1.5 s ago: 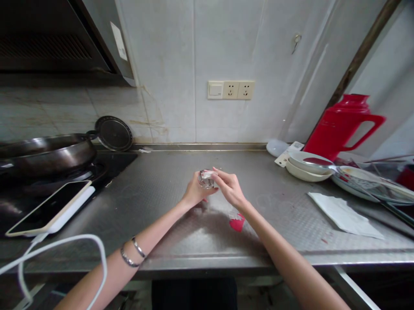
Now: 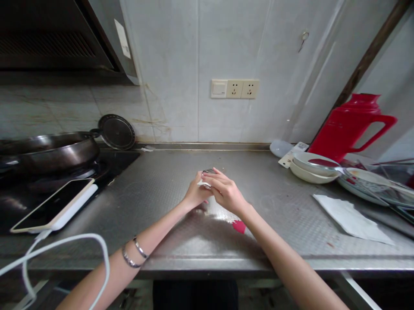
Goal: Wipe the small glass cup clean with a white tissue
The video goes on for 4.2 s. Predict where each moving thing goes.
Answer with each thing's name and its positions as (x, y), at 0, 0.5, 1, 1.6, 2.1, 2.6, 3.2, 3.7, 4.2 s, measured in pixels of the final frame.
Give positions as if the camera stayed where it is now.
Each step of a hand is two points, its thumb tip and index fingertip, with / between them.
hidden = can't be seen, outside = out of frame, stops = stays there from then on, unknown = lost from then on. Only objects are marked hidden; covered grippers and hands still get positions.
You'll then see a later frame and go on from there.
small glass cup: (208, 178) (209, 178) (208, 178) (210, 177) (208, 179) (214, 182) (213, 188) (217, 196) (211, 185)
small folded white tissue: (202, 183) (211, 172) (220, 170) (214, 167) (205, 179) (208, 192) (229, 185) (209, 185) (216, 173)
left hand: (217, 189)/(210, 177) (222, 188)/(211, 175) (217, 190)/(205, 168) (213, 174)/(206, 169) (202, 168)/(213, 182) (208, 173)/(217, 185) (209, 175)/(224, 190) (214, 178)/(230, 202) (205, 174)/(222, 189)
right hand: (212, 185)/(198, 182) (219, 177)/(209, 171) (221, 167)/(220, 175) (219, 170)/(212, 171) (215, 187)/(204, 175) (219, 204)/(206, 195) (242, 209)/(227, 201) (221, 185)/(208, 186) (224, 178)/(216, 174)

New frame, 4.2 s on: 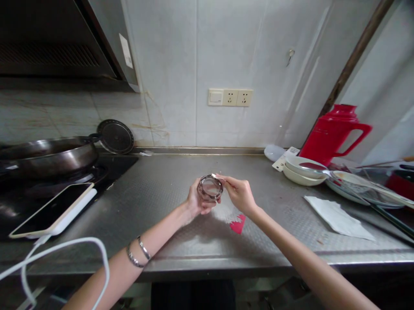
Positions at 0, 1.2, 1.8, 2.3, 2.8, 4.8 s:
small glass cup: (210, 188) (207, 183) (201, 178) (208, 178) (211, 185) (207, 181)
small folded white tissue: (215, 177) (217, 167) (199, 164) (196, 181) (207, 196) (198, 189)
left hand: (205, 178)/(221, 191) (200, 172)/(217, 181) (199, 168)/(203, 179) (200, 171)/(205, 180) (206, 175)/(217, 187) (198, 173)/(209, 181)
right hand: (222, 181)/(215, 177) (222, 173)/(218, 165) (203, 172)/(199, 172) (203, 191)/(194, 185) (217, 206)/(206, 202) (208, 200)/(194, 190)

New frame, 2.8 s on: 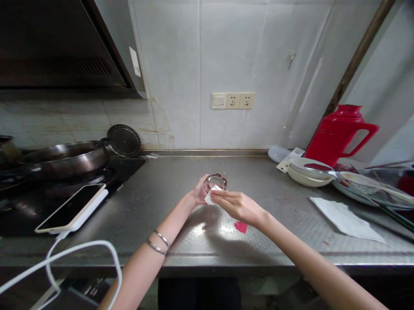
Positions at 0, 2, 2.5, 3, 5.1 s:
small folded white tissue: (212, 195) (203, 188) (211, 179) (210, 185) (215, 196)
left hand: (210, 175)/(221, 187) (203, 174)/(214, 181) unknown
right hand: (222, 204)/(212, 200) (213, 198)/(200, 188) (217, 189)/(207, 184) (220, 195)/(208, 190) (225, 208)/(211, 199)

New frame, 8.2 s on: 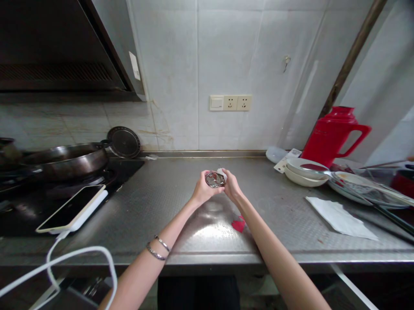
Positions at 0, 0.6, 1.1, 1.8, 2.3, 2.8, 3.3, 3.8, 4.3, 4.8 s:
left hand: (224, 189)/(211, 172) (227, 194)/(217, 178) (227, 194)/(217, 179) (225, 187)/(210, 174) (223, 190)/(211, 176) (225, 191)/(216, 177) (225, 190)/(211, 173) (221, 187)/(210, 175) (225, 190)/(212, 172) (226, 191)/(220, 178)

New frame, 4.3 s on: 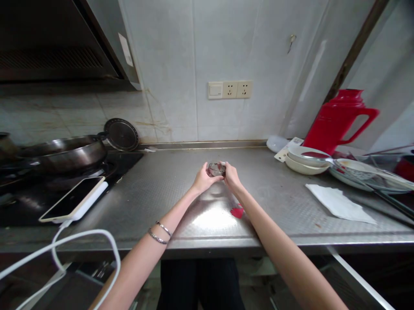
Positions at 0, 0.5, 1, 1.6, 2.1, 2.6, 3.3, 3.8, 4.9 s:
left hand: (223, 178)/(211, 162) (225, 179)/(219, 167) (223, 176)/(214, 164) (223, 179)/(213, 163) (224, 178)/(213, 166) (222, 177)/(211, 163) (223, 180)/(210, 161) (222, 176)/(210, 163) (224, 178)/(216, 164)

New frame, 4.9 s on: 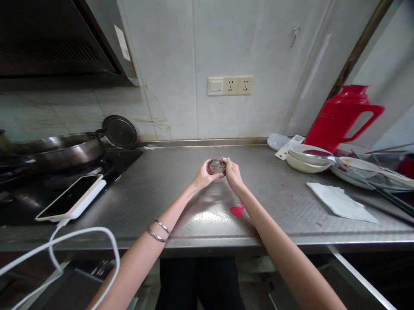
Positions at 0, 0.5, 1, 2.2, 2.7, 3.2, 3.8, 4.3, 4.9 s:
small glass cup: (217, 167) (216, 166) (218, 168) (213, 164) (217, 167) (209, 162) (208, 162) (211, 164) (216, 168)
small folded white tissue: (224, 160) (224, 158) (225, 159) (221, 158) (224, 159) (225, 163) (216, 178) (216, 178) hidden
left hand: (224, 176)/(216, 161) (224, 173)/(215, 161) (225, 177)/(218, 164) (222, 172)/(207, 157) (225, 175)/(218, 163) (217, 167)/(209, 160) (216, 168)/(208, 159) (217, 173)/(214, 161) (218, 183)/(217, 163)
right hand: (228, 157)/(218, 162) (227, 157)/(218, 160) (228, 156)/(219, 159) (225, 157)/(216, 158) (227, 156)/(219, 159) (228, 156)/(222, 168) (218, 164)/(216, 167) (218, 169)/(213, 162) (219, 179)/(216, 165)

